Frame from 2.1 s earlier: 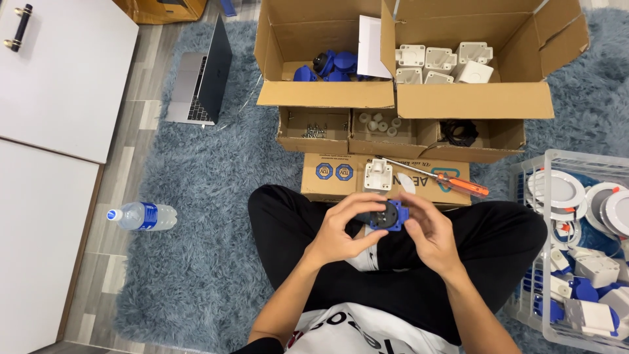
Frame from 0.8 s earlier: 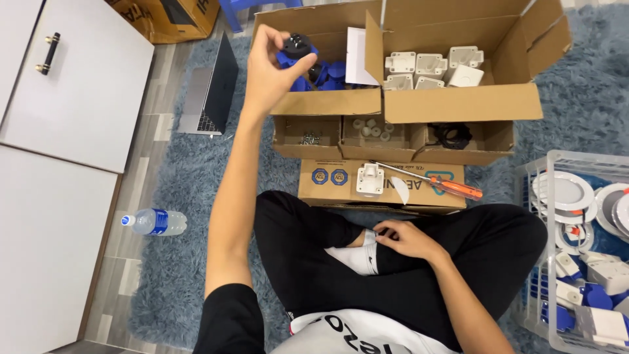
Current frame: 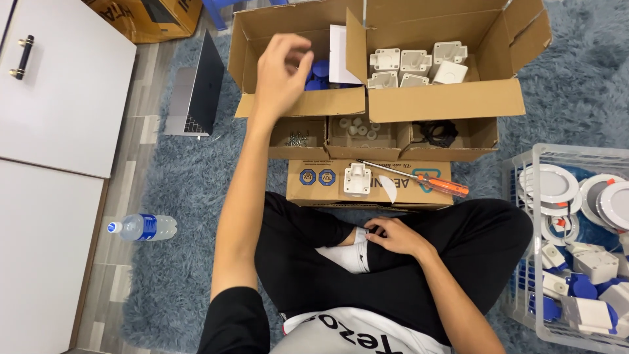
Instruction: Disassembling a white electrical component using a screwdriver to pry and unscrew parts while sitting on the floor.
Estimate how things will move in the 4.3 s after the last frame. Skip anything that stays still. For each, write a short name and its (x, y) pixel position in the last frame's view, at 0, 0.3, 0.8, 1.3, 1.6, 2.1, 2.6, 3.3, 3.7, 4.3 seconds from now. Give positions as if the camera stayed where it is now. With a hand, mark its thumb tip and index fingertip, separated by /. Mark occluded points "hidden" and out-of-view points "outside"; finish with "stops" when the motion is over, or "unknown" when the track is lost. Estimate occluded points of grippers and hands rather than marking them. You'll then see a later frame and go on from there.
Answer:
white square socket housing: (358, 180) (358, 180) (355, 181) (351, 195) (345, 200) (345, 196) (340, 197) (342, 199) (342, 197) (345, 191)
left hand: (308, 55)/(311, 50) (342, 162)/(329, 142) (368, 190)/(352, 165) (357, 213)/(344, 178) (354, 217)/(344, 185) (352, 218)/(331, 180) (348, 216)/(334, 179) (350, 215)/(336, 185) (350, 211)/(335, 182) (355, 206)/(338, 175)
right hand: (367, 236)/(364, 227) (365, 235)/(363, 228) (365, 234)/(361, 228) (364, 236)/(361, 229) (364, 237)/(360, 229) (363, 237)/(361, 230) (364, 237)/(361, 230) (364, 237)/(360, 230) (364, 237)/(359, 231) (388, 212)/(389, 199)

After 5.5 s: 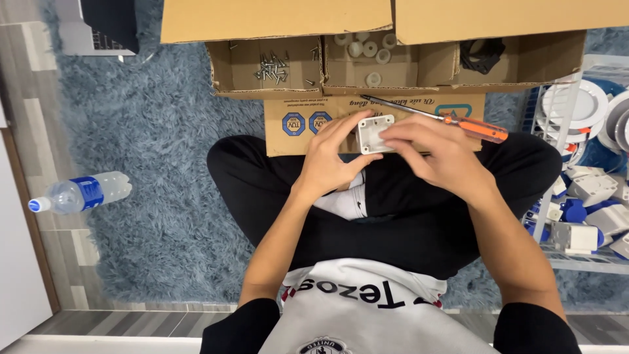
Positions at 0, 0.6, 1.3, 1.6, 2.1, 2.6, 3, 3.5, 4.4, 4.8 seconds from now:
right hand: (388, 138)/(381, 138) (373, 143)/(367, 143) (370, 144)/(364, 143) (371, 144)/(365, 144) (371, 145)/(364, 144) (372, 146)/(365, 146) (371, 145)/(367, 146) (372, 145)/(371, 148) (373, 147)/(373, 151) (373, 148)/(375, 152)

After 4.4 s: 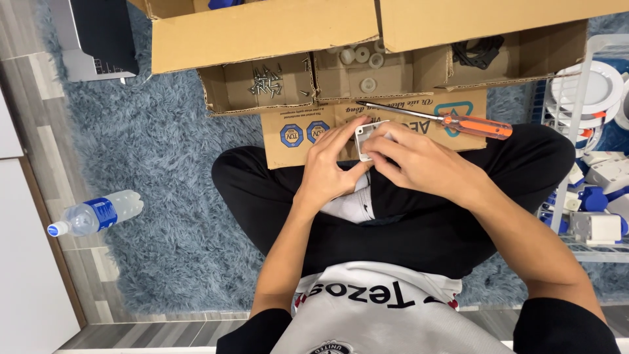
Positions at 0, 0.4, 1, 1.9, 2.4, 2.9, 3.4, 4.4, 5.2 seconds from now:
white half-round pad: hidden hidden hidden (388, 136) hidden hidden hidden hidden (421, 124)
right hand: (370, 153)/(371, 157) (371, 154)/(373, 158) (370, 150)/(369, 151) (383, 134)/(374, 130) (371, 128)/(364, 124) (370, 127)/(361, 124) (368, 128)/(362, 125) (370, 129)/(363, 126) (404, 121)/(399, 118)

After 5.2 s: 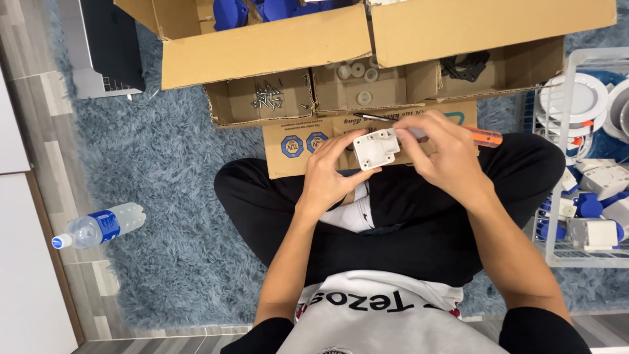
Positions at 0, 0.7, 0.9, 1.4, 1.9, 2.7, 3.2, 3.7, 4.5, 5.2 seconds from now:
left hand: (379, 169)/(364, 129) (383, 170)/(363, 137) (383, 170)/(363, 138) stops
right hand: (399, 130)/(394, 127) (389, 130)/(385, 129) stops

